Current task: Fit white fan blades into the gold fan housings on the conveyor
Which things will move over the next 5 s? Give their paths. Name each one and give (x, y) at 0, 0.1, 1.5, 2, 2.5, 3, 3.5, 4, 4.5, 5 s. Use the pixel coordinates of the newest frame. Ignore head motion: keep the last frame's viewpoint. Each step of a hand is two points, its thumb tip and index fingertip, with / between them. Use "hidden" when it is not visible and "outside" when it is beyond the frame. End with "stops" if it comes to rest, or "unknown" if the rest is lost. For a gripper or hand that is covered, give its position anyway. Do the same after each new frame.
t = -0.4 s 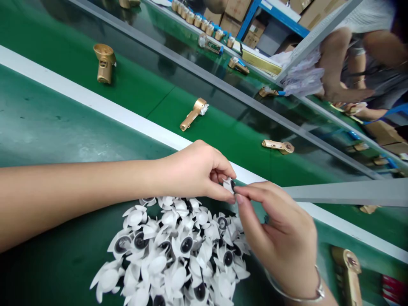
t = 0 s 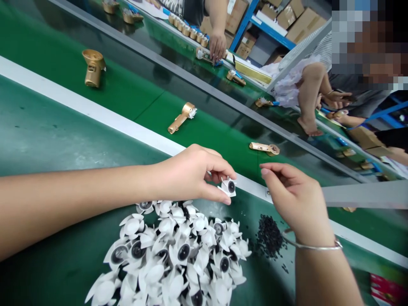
white fan blade: (228, 187) (229, 186) (237, 162) (240, 178) (242, 180) (241, 184) (250, 190) (245, 184) hidden hidden
white fan blade: hidden hidden hidden hidden hidden hidden hidden hidden (203, 193) (208, 185)
gold fan housing: (265, 149) (265, 149) (247, 180) (243, 193) (247, 195) (245, 198) (252, 200) (247, 192) (223, 150) (223, 150)
left hand: (230, 203)/(236, 184) (231, 203)/(237, 184) (241, 187)/(244, 155) (240, 201)/(255, 170) (243, 204)/(256, 172) (242, 208)/(252, 179) (252, 248)/(271, 180) (240, 242)/(253, 169) (206, 204)/(211, 195) (212, 200)/(215, 180)
right hand: (262, 172)/(261, 171) (257, 170)/(255, 166) (246, 193)/(259, 153) (236, 203)/(250, 155) (244, 207)/(253, 161) (240, 205)/(250, 159) (242, 210)/(252, 160) (240, 193)/(248, 151) (262, 184)/(262, 179) (260, 235)/(250, 230)

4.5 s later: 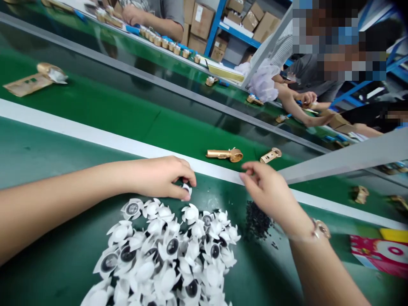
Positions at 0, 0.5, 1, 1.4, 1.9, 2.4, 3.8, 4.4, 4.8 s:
white fan blade: (187, 190) (192, 182) (199, 184) (203, 191) (205, 191) (200, 164) (194, 161) hidden hidden
white fan blade: hidden hidden hidden hidden hidden (152, 209) (152, 209) (152, 209) (164, 190)
gold fan housing: (271, 156) (271, 156) (271, 156) (271, 156) (271, 156) (228, 142) (197, 165) (224, 160) (179, 146)
left hand: (190, 200)/(195, 191) (196, 194)/(199, 177) (197, 196)/(201, 187) (204, 205)/(205, 194) (209, 206)/(206, 195) (208, 180)/(203, 164) (206, 175)/(198, 156) (150, 204)/(173, 194) (164, 201)/(180, 192)
right hand: (241, 173)/(242, 169) (245, 219)/(237, 217) (232, 200)/(231, 205) (214, 192)/(210, 195) (216, 194)/(211, 196) (228, 136)/(244, 135) (218, 180)/(205, 165) (229, 163)/(235, 150) (260, 235)/(254, 230)

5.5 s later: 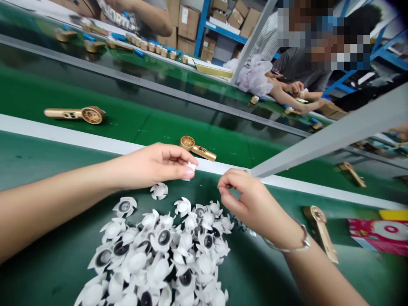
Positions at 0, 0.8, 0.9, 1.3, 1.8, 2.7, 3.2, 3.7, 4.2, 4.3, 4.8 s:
white fan blade: (191, 168) (195, 172) (200, 174) (62, 170) hidden hidden hidden hidden outside stops
white fan blade: (159, 190) (159, 190) (159, 190) (159, 190) (159, 190) (206, 163) (197, 171) (189, 164) (174, 140) stops
gold fan housing: (271, 155) (271, 155) (271, 155) (271, 155) (271, 155) (271, 155) (271, 155) (271, 155) (222, 140) (217, 137) (208, 147)
left hand: (196, 173)/(197, 168) (201, 186)/(199, 167) (202, 189)/(198, 167) (86, 177)/(81, 165) unknown
right hand: (224, 190)/(224, 197) (215, 196)/(200, 178) (221, 191)/(206, 178) (249, 193)/(243, 188) (248, 236)/(240, 233) (220, 178)/(217, 181) (220, 180)/(217, 183) (217, 189)/(207, 181) (216, 138)/(224, 137) (214, 141)/(217, 144) (205, 159)/(207, 166)

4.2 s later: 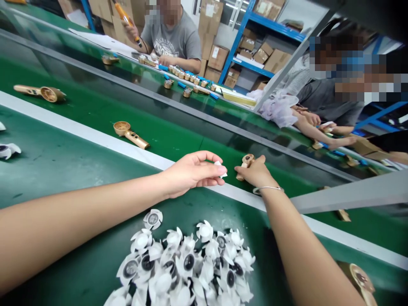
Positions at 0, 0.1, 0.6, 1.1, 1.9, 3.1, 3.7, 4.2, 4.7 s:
white fan blade: (153, 219) (153, 219) (153, 219) (153, 219) (180, 203) (210, 201) (209, 203) (211, 201) (215, 179)
gold fan housing: (245, 165) (241, 162) (237, 174) (234, 176) (155, 138) stops
gold fan housing: (342, 213) (342, 213) (342, 213) (342, 213) (342, 213) (342, 213) (342, 213) (255, 167) (239, 177)
left hand: (229, 169)/(220, 164) (228, 173)/(221, 162) (229, 180)/(224, 167) (229, 180)/(221, 169) (179, 207)/(181, 196) (207, 209)/(220, 190) (205, 208)/(213, 194) (207, 208)/(217, 194) (221, 189)/(223, 176)
right hand: (239, 162)/(247, 162) (237, 166)/(240, 168) (234, 185)/(235, 192) (234, 190)/(243, 201) (260, 204)/(257, 199) (219, 202)/(217, 207) (216, 205)/(213, 207) (251, 173)/(254, 164) (235, 188)/(238, 181)

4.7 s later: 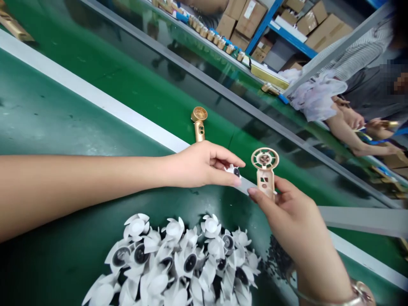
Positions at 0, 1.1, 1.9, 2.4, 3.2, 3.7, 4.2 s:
white fan blade: (233, 172) (225, 162) (242, 165) hidden hidden hidden hidden
white fan blade: (211, 225) (211, 225) (211, 225) (212, 217) (205, 210) (268, 255) (264, 255)
gold fan housing: (265, 174) (245, 173) (253, 172) (271, 177) stops
left hand: (240, 186)/(243, 168) (237, 170)/(215, 150) (236, 191)/(241, 161) (218, 229)/(227, 230) (211, 225)/(208, 210) (276, 288)/(277, 246) (274, 300)/(271, 251)
right hand: (253, 185)/(256, 177) (258, 196)/(243, 173) (253, 183)/(246, 186) (276, 255)/(264, 235) (267, 289)/(257, 279) (294, 278)/(294, 290) (277, 268)/(275, 269)

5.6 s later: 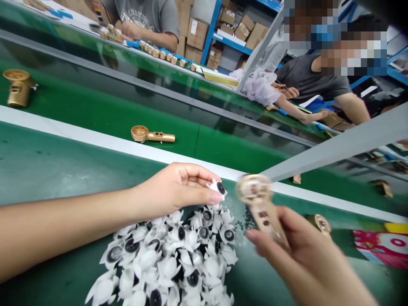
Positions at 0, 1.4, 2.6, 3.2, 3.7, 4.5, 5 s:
white fan blade: hidden hidden (216, 206) (200, 201) (201, 188) (201, 160) (192, 133)
gold fan housing: hidden (244, 202) (189, 141) (178, 145) stops
left hand: (223, 199)/(221, 183) (225, 206)/(214, 192) (189, 197)/(218, 212) (193, 205)/(205, 196) unknown

